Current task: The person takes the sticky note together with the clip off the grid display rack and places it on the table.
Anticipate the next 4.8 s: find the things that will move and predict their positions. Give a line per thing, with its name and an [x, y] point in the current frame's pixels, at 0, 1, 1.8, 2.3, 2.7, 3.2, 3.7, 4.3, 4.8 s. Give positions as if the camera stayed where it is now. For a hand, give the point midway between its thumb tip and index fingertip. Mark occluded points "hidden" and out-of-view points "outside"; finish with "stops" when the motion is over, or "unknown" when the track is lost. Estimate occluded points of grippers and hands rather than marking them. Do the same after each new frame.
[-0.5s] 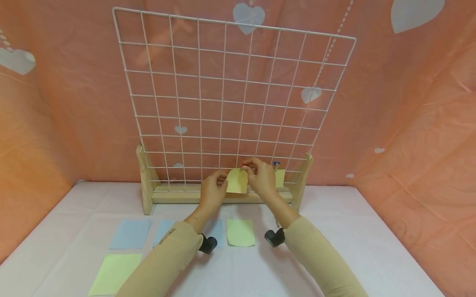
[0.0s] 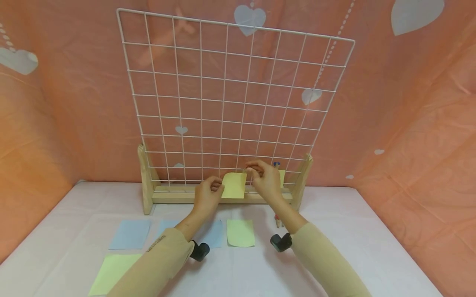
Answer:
yellow sticky note: [234, 186] [223, 198] [217, 207] [213, 212] [211, 219] [204, 228] [195, 239] [187, 244] [177, 254]
wooden clip with red heart: [246, 172] [262, 186] [268, 196] [270, 205] [271, 211] [271, 215] stops
left hand: [220, 185] [210, 196] [204, 205] [200, 210] [197, 216] [191, 225] [182, 236] [174, 241] [165, 250]
right hand: [244, 166] [259, 183] [266, 195] [267, 200] [267, 204] [268, 208] [267, 210] stops

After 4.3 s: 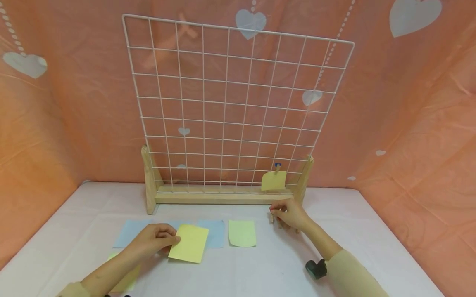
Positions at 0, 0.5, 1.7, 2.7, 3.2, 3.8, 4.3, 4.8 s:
yellow sticky note: [189, 243] [179, 252] [167, 267] [167, 269] [176, 263] stops
left hand: [177, 240] [168, 249] [157, 266] [161, 256] [187, 235] [205, 222] [214, 210] [220, 197]
right hand: [269, 211] [268, 213] [269, 214] [270, 209] [273, 207] [275, 199] [277, 194] [279, 188]

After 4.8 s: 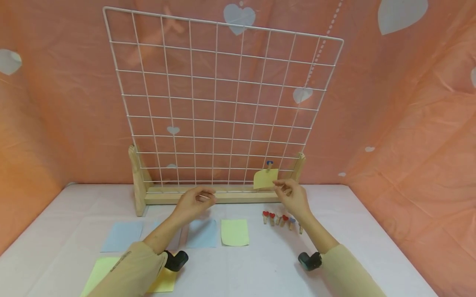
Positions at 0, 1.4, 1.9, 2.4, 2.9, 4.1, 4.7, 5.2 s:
yellow sticky note: [266, 179] [266, 179] [266, 179] [266, 179] [265, 180] [264, 186] [254, 193] [251, 197]
wooden clip with blue heart: [269, 165] [269, 165] [269, 165] [269, 165] [269, 166] [272, 166] [278, 170] [278, 178]
left hand: [212, 197] [239, 183] [247, 181] [251, 180] [254, 180] [250, 183] [239, 190] [236, 194]
right hand: [271, 186] [271, 172] [270, 167] [268, 164] [269, 165] [271, 165] [276, 170] [277, 177]

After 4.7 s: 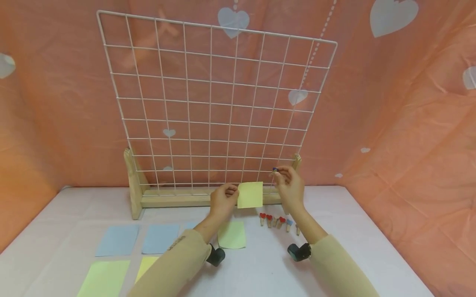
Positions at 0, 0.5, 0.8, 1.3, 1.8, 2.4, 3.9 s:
yellow sticky note: [250, 195] [247, 199] [246, 204] [236, 215] [229, 225] [218, 244] [202, 271]
wooden clip with blue heart: [274, 172] [274, 179] [272, 183] [270, 191] [268, 197] [267, 205] [257, 219]
left hand: [235, 192] [232, 196] [230, 199] [221, 209] [213, 220] [203, 237] [187, 265]
right hand: [272, 172] [273, 179] [271, 182] [269, 190] [267, 198] [265, 206] [255, 221]

